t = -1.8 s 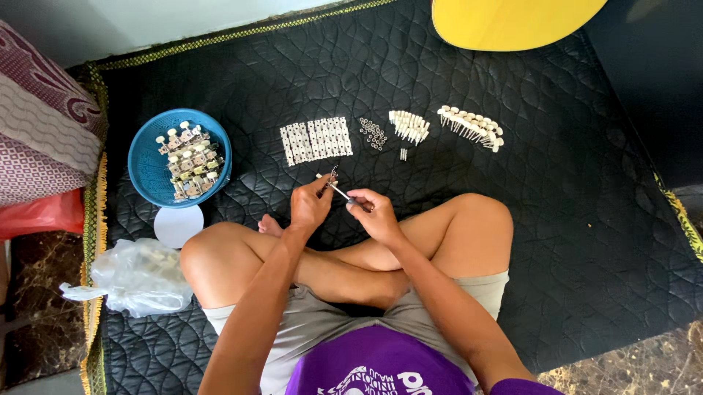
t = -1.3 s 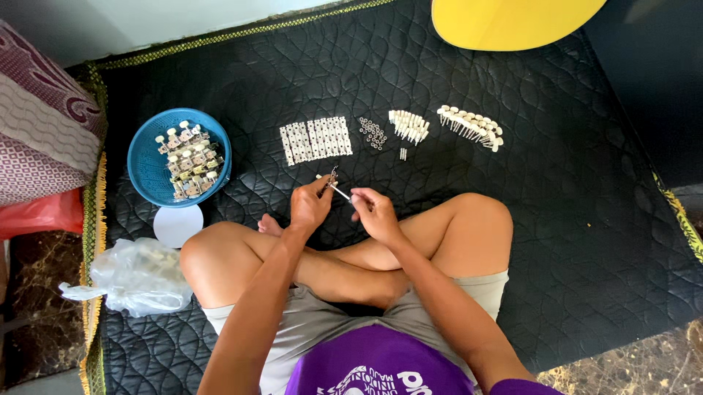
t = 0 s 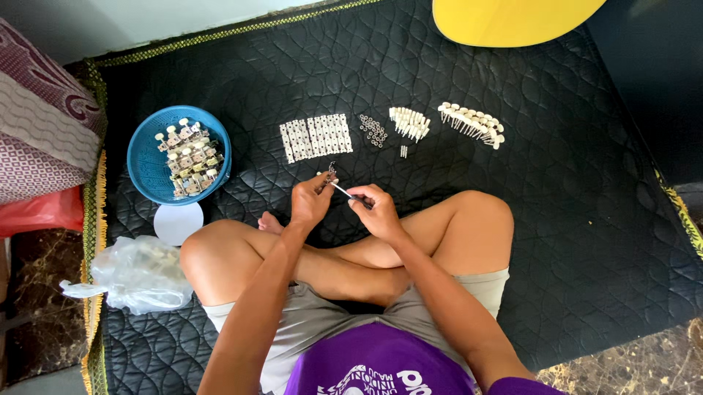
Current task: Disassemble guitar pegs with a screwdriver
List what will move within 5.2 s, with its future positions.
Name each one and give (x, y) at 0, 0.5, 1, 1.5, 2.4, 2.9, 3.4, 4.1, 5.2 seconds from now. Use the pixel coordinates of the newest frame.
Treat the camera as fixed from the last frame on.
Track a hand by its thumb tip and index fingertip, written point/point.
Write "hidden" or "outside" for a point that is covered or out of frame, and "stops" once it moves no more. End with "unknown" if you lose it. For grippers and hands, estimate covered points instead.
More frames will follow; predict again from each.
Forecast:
black-handled screwdriver: (351, 196) (355, 215) hidden hidden hidden hidden (359, 215) stops
metal guitar tuner plate with pegs: (328, 178) (331, 179) (344, 192) (349, 198) (349, 197) (349, 194) (345, 188) (325, 172) (322, 174)
small metal gear: hidden hidden hidden hidden (347, 197) (348, 196) (368, 176) (384, 142) hidden
white string post: hidden hidden hidden hidden hidden hidden hidden (341, 192) (395, 140)
tuning key with cream knob: hidden hidden hidden hidden hidden hidden (350, 193) (332, 170) (328, 171)
left hand: (334, 185)/(331, 172) (339, 182)/(336, 172) (350, 195)/(347, 186) (349, 210)/(355, 196) (345, 206)/(350, 195) (350, 204)/(354, 197) (345, 197)/(347, 187) (329, 174)/(329, 166) (326, 175)/(326, 167)
right hand: (350, 202)/(347, 192) (355, 206)/(352, 205) (346, 195)/(340, 188) (348, 199)/(348, 199) (346, 199)/(348, 195) (347, 197)/(347, 194) (371, 174)/(367, 177) (385, 144)/(388, 144) (401, 139)/(392, 137)

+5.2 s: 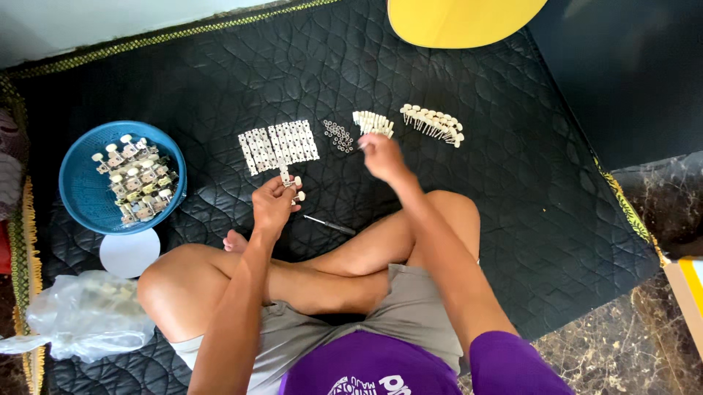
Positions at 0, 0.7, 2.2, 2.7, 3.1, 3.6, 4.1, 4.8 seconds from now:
metal guitar tuner plate with pegs: (289, 187) (290, 184) (306, 192) (308, 197) (312, 199) (301, 191) stops
white string post: (361, 146) (396, 137) (388, 138) (388, 138) (388, 138) hidden hidden hidden
tuning key with cream knob: (295, 182) (298, 181) (314, 193) (316, 198) (320, 201) (429, 120) (454, 130) (451, 126)
left hand: (294, 187)/(293, 178) (296, 186)/(295, 177) (307, 197)/(312, 185) (311, 203)/(316, 193) (313, 205)/(318, 193) (302, 198)/(307, 188) (305, 192)/(307, 186) (307, 192)/(308, 186)
right hand: (367, 143)/(357, 142) (400, 132)/(394, 130) (318, 198)/(315, 189) (319, 198)/(317, 195) (319, 201)/(319, 201) (432, 124)/(426, 118) (460, 128)/(457, 123) (450, 130)/(447, 127)

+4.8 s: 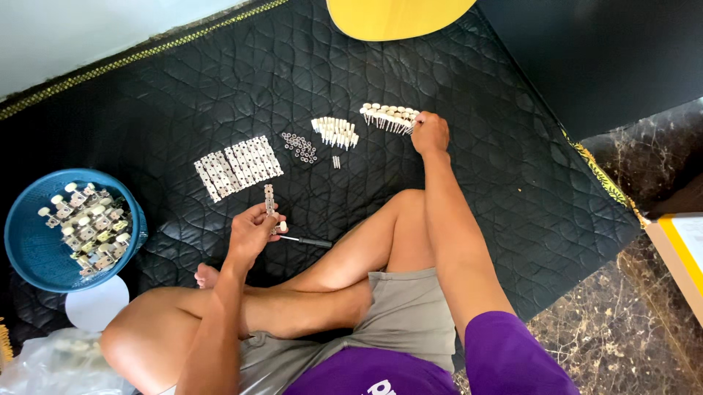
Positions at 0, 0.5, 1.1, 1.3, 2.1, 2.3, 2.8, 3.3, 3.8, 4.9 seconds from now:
black-handled screwdriver: (305, 240) (305, 240) (305, 240) (305, 240) (294, 248) (290, 242) (282, 241) (280, 253) (285, 255) (278, 224)
metal guitar tuner plate with pegs: (271, 208) (270, 209) (263, 208) (255, 203) (225, 199) (217, 199) (226, 211) (236, 219) (246, 209) (236, 207)
tuning key with cream knob: (417, 121) (416, 121) (425, 126) (419, 125) (416, 137) stops
left hand: (276, 214)/(277, 207) (275, 214)/(276, 207) (268, 216)/(268, 206) (262, 216)/(261, 200) (240, 206)/(228, 194) (236, 207)/(225, 194) (247, 219)/(231, 203) (254, 222)/(238, 208) (268, 224)/(256, 208) (250, 215)/(243, 206)
right hand: (418, 124)/(413, 122) (418, 123)/(414, 118) (427, 126)/(426, 123) (420, 128)/(419, 124) (303, 253)/(304, 242) (300, 250)/(299, 240) (289, 248)/(279, 232) (285, 257)/(273, 240) (284, 254)/(271, 243) (288, 228)/(272, 215)

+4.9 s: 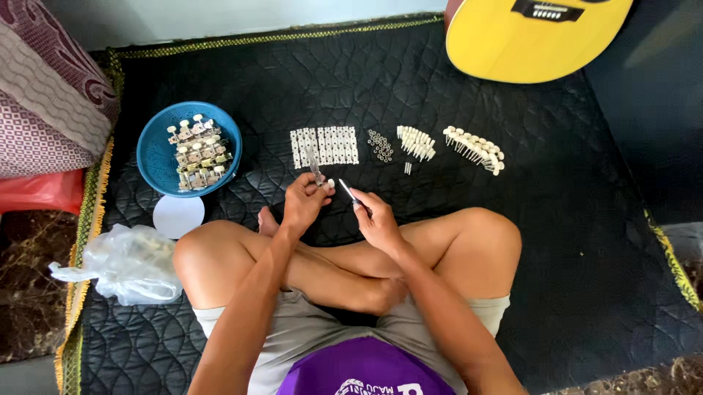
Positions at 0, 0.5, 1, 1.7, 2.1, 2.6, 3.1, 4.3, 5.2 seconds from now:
black-handled screwdriver: (354, 197) (345, 200) (346, 202) (345, 211) (345, 208) (346, 202) (347, 203) stops
metal guitar tuner plate with pegs: (319, 176) (319, 171) (321, 173) (334, 186) (333, 184) (326, 182) (326, 180) (328, 183) (331, 185)
left hand: (328, 186)/(324, 177) (332, 187)/(327, 175) (334, 189)/(330, 176) (333, 199)/(335, 186) (331, 199)/(333, 188) (329, 195)/(330, 183) (329, 194)/(329, 181) (328, 195)/(329, 183) (330, 199)/(330, 187)
right hand: (358, 206)/(350, 190) (347, 206)/(338, 193) (346, 205)/(337, 194) (345, 211)/(336, 207) (342, 216)/(342, 201) (345, 202)/(346, 194) (350, 203)/(344, 202) (351, 207)/(345, 205) (350, 209)/(346, 206)

